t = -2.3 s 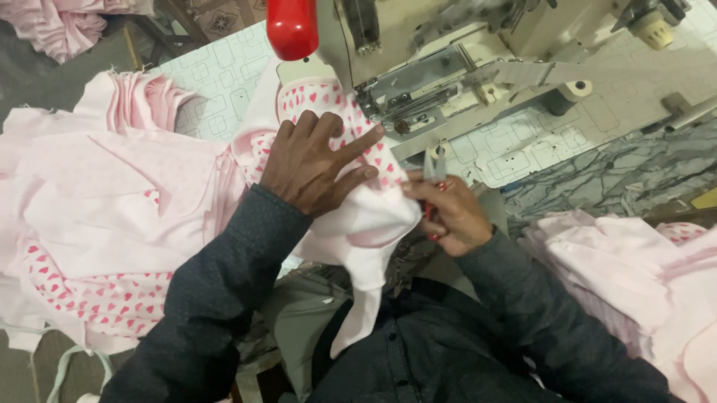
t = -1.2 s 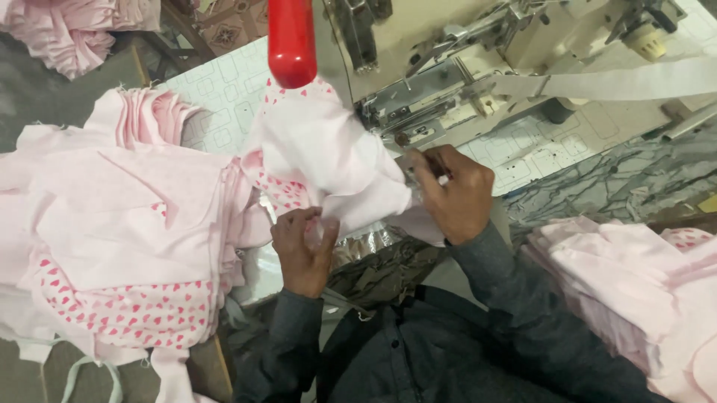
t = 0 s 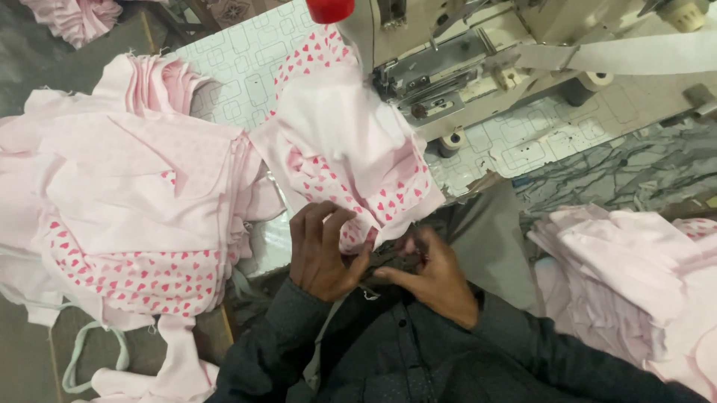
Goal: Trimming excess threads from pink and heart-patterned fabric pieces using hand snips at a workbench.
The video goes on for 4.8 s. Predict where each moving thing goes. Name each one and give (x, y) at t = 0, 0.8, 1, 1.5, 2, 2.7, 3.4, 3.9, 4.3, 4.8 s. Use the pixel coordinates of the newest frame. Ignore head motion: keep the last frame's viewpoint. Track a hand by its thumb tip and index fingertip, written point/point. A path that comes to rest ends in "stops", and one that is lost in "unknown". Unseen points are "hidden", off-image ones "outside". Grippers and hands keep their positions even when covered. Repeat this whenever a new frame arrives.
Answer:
red-handled thread snips: (412, 253) (473, 203) (513, 239) (440, 264) (430, 258) (416, 261) (409, 260) (340, 216) (277, 227) (223, 211)
pink garment with heart-print panels: (308, 196) (313, 195) (318, 198) (331, 210) (330, 216) (321, 212) (319, 211) (221, 250) (164, 275) (41, 281)
pink garment with heart-print panels: (347, 134) (368, 140) (359, 134) stops
left hand: (369, 240)/(354, 213) (406, 223)/(400, 216) (410, 234)/(406, 227) (407, 252)/(403, 256) (405, 265)/(403, 259) (395, 264)/(394, 251) (398, 272)/(395, 256) (16, 214)/(7, 232) (325, 320)/(315, 342) (143, 236)/(39, 261)
right hand: (380, 268)/(408, 254) (463, 200)/(459, 186) (489, 237)/(494, 208) (442, 279)/(445, 247) (432, 254)/(433, 238) (413, 275)/(410, 248) (406, 270)/(404, 253) (306, 232)/(295, 178) (293, 238)/(262, 205) (215, 240)/(181, 239)

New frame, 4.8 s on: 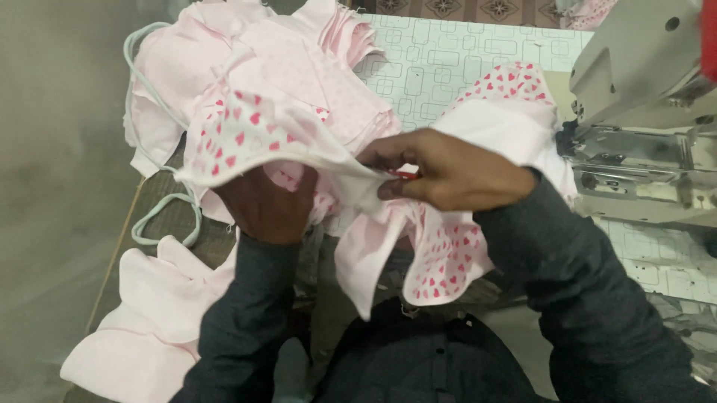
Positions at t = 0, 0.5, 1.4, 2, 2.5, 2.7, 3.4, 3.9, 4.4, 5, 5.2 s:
red-handled thread snips: (401, 174) (390, 103) (136, 150) (332, 350) (435, 322) (479, 311) (642, 267) (597, 235) (601, 217) (600, 236) (567, 227)
pink garment with heart-print panels: (291, 157) (291, 196) outside (151, 347) (241, 271) stops
pink garment with heart-print panels: (493, 146) (493, 146) (493, 146) (493, 146) (495, 168) (517, 170) (502, 188) (509, 182) (499, 202) (483, 176) (475, 137)
left hand: (313, 157)/(239, 133) (205, 209)/(233, 139) outside (163, 349)/(195, 326) (472, 273)/(449, 238) (461, 239)/(456, 232) (465, 228)/(421, 183) (493, 217)/(519, 201) (498, 227)/(483, 192) (503, 150)/(484, 124) (455, 92)/(445, 74)
right hand: (381, 193)/(351, 177) (363, 114)/(379, 116) (152, 170)/(135, 167) (311, 373)/(305, 358) (594, 289)/(562, 295) (608, 237)/(598, 232) (619, 231)/(618, 228) (562, 256)/(561, 242) (564, 208)/(560, 202) (560, 223)/(559, 219) (541, 204)/(541, 203)

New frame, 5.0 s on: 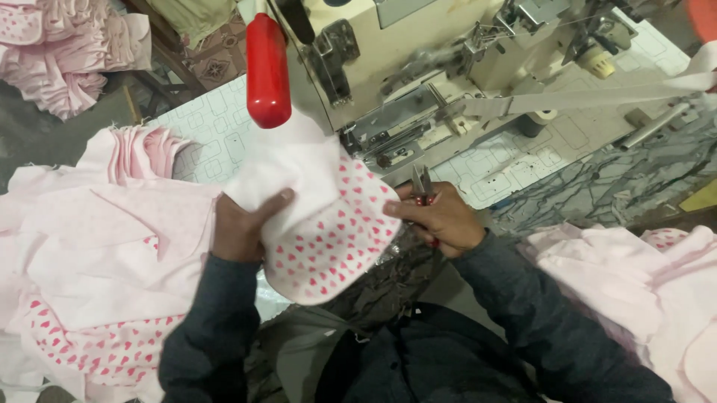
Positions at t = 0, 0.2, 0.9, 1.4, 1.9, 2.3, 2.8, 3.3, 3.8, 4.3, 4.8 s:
red-handled thread snips: (425, 197) (403, 203) (390, 223) (412, 188) (411, 191) (378, 216) (343, 273) (311, 283) (400, 257) (412, 193) (423, 189)
pink garment with heart-print panels: (314, 207) (293, 176) (322, 175) (312, 168) (321, 161) (299, 153) (277, 139) stops
pink garment with heart-print panels: (112, 263) (112, 263) (112, 263) (112, 263) (112, 263) (112, 263) (112, 263) (112, 364) (316, 309) (334, 214) (344, 220)
left hand: (296, 190)/(274, 174) (242, 158)/(227, 148) (352, 217)/(361, 166) (339, 206)/(333, 180) (353, 199)/(349, 171) (321, 161)/(306, 137) (129, 258)/(136, 217) (295, 285)/(270, 294) (260, 241)/(270, 254) (309, 136)/(302, 121) (345, 168)/(344, 154)
right hand: (388, 208)/(394, 200) (369, 200)/(376, 194) (359, 215)/(366, 217) (375, 185)/(381, 188) (369, 180)/(373, 186) (341, 215)/(342, 220) (323, 279)/(313, 279) (273, 323)/(272, 244) (374, 289)/(375, 287) (379, 192)/(378, 197) (397, 193)/(397, 199)

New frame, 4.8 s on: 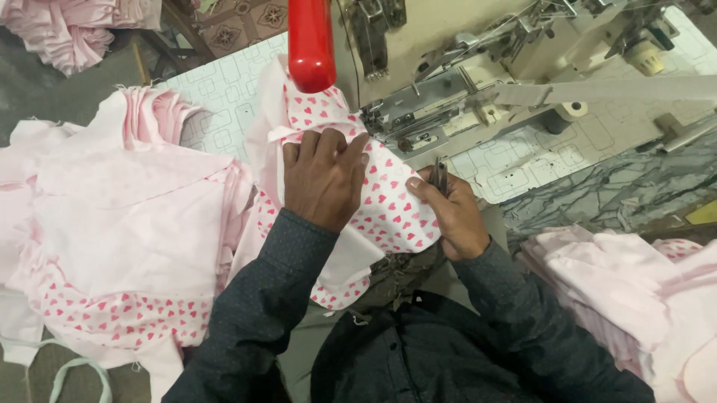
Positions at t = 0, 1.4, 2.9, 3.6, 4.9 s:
red-handled thread snips: (440, 181) (369, 237) (436, 190) (436, 199) (329, 264)
pink garment with heart-print panels: (294, 106) (294, 106) (254, 92) (260, 108) (245, 187)
pink garment with heart-print panels: (358, 207) (347, 199) (340, 199) (342, 197) (365, 179)
left hand: (363, 153)/(363, 138) (359, 165)/(380, 141) (288, 142)/(298, 96) (246, 145)/(251, 131) (277, 231)/(278, 234)
right hand: (414, 183)/(412, 189) (340, 217)/(345, 222) (405, 181)/(409, 172) (401, 201)/(406, 188) (319, 238)/(303, 246)

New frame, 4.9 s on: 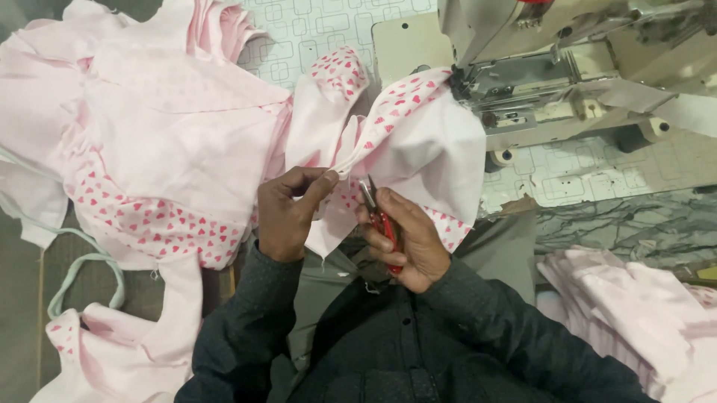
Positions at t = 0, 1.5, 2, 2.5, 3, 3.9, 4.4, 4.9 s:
red-handled thread snips: (382, 222) (375, 195) (375, 183) (373, 184) (346, 172) (249, 64) (156, 194) (106, 97)
pink garment with heart-print panels: (325, 118) (320, 131) (319, 125) (320, 125) (193, 121) (147, 225) (159, 226) (46, 276)
left hand: (337, 175)/(335, 178) (331, 194)/(323, 187) (336, 187)/(331, 176) (341, 195)/(338, 179) (146, 148)/(131, 131) outside (104, 199)/(69, 220) outside
right hand: (379, 193)/(358, 197) (366, 209)/(375, 190) (349, 197)/(359, 171) (350, 201)/(356, 176) (343, 176)/(324, 155) (272, 88)/(258, 75) (148, 204)/(156, 189) (120, 193)/(107, 143)

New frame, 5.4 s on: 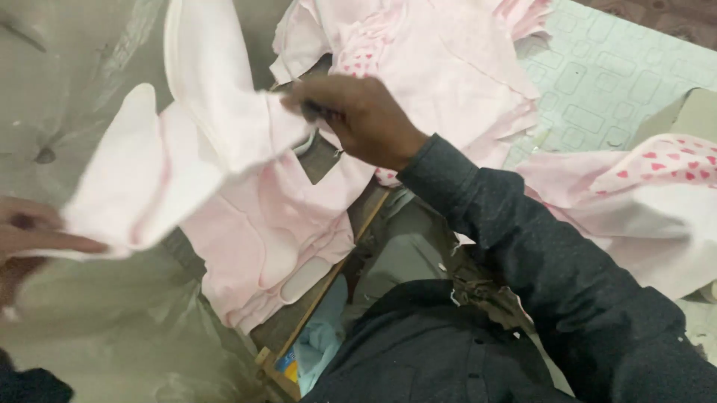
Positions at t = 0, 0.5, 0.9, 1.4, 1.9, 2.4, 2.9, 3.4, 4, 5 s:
red-handled thread snips: (314, 110) (406, 275) (559, 283) outside outside outside outside outside (653, 285) outside
pink garment with heart-print panels: (185, 140) (406, 158) stops
pink garment with heart-print panels: (627, 207) (627, 207) (685, 216) (694, 224) outside outside outside outside outside outside
left hand: (77, 263)/(128, 260) (270, 246)/(294, 235) (501, 231)/(511, 244) (547, 206)/(547, 210) (476, 243)/(471, 246) (498, 233)/(512, 237) (529, 203)/(537, 203) (537, 166)/(546, 166) (528, 160)/(540, 162) (669, 297)/(661, 289)
right hand: (312, 107)/(297, 106) (412, 281)/(373, 260) (660, 319)/(631, 308) outside (678, 282)/(694, 280) (670, 290)/(686, 282) (684, 285)/(691, 284) (688, 276)/(699, 278) (658, 239)/(655, 253) outside

